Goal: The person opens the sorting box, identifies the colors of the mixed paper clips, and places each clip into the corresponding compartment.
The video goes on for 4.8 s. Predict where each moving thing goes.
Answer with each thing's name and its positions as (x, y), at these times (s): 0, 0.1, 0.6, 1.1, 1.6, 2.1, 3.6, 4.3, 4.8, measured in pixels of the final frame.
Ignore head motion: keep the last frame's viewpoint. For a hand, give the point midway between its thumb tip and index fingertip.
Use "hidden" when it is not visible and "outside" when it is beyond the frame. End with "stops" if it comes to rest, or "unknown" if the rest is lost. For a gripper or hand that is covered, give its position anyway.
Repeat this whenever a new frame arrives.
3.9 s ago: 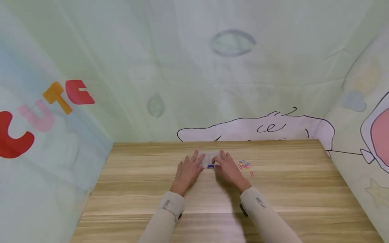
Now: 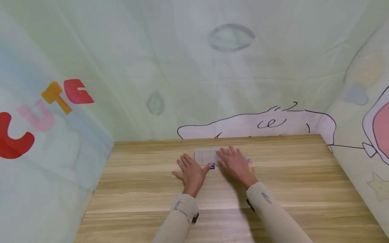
red paper clip: (253, 170) hidden hidden hidden hidden hidden hidden (250, 169) (236, 153)
right hand: (210, 156) (210, 154) (210, 138) (209, 133) (213, 131) (230, 129) (242, 168) (242, 166) (228, 153)

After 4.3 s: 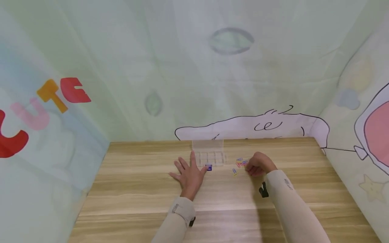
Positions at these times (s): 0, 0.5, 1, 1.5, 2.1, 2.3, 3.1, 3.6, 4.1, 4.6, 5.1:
red paper clip: (247, 171) (233, 155) (224, 154) (222, 156) (222, 157) (221, 159) (216, 163) stops
right hand: (239, 168) (226, 155) (216, 152) (214, 153) (214, 154) (214, 153) (221, 152) (233, 155) (239, 160) (238, 164) (238, 164)

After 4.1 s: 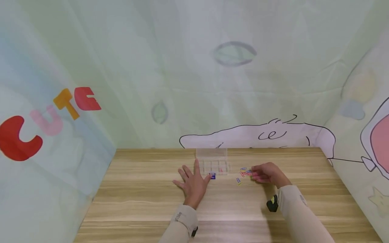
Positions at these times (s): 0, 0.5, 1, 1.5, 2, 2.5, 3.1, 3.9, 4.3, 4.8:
red paper clip: hidden hidden (251, 174) (250, 173) (250, 173) (244, 169) (230, 160) (225, 164) (223, 169) (223, 169)
right hand: (243, 168) (242, 172) (242, 172) (242, 173) (243, 174) (238, 166) (223, 158) (217, 161) (219, 160) (227, 158)

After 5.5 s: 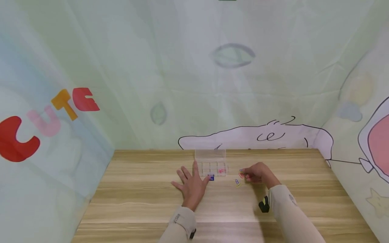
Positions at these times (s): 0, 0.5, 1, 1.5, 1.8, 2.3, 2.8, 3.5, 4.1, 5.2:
red paper clip: (241, 175) (242, 176) (241, 176) (241, 175) (237, 170) (231, 163) (225, 162) (222, 170) stops
right hand: (235, 172) (234, 175) (235, 177) (234, 174) (230, 170) (225, 161) (219, 159) (221, 159) (230, 163) (234, 174)

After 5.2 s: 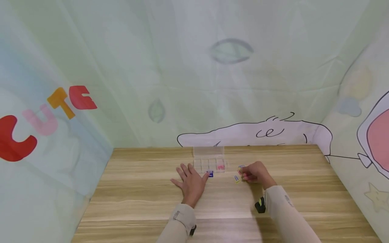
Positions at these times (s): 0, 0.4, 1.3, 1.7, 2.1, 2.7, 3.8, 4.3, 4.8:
red paper clip: (241, 173) (239, 173) (238, 173) (238, 173) (235, 171) (224, 162) (223, 162) (221, 167) (221, 167)
right hand: (233, 171) (231, 171) (232, 174) (232, 174) (229, 169) (217, 159) (215, 158) (220, 160) (229, 166)

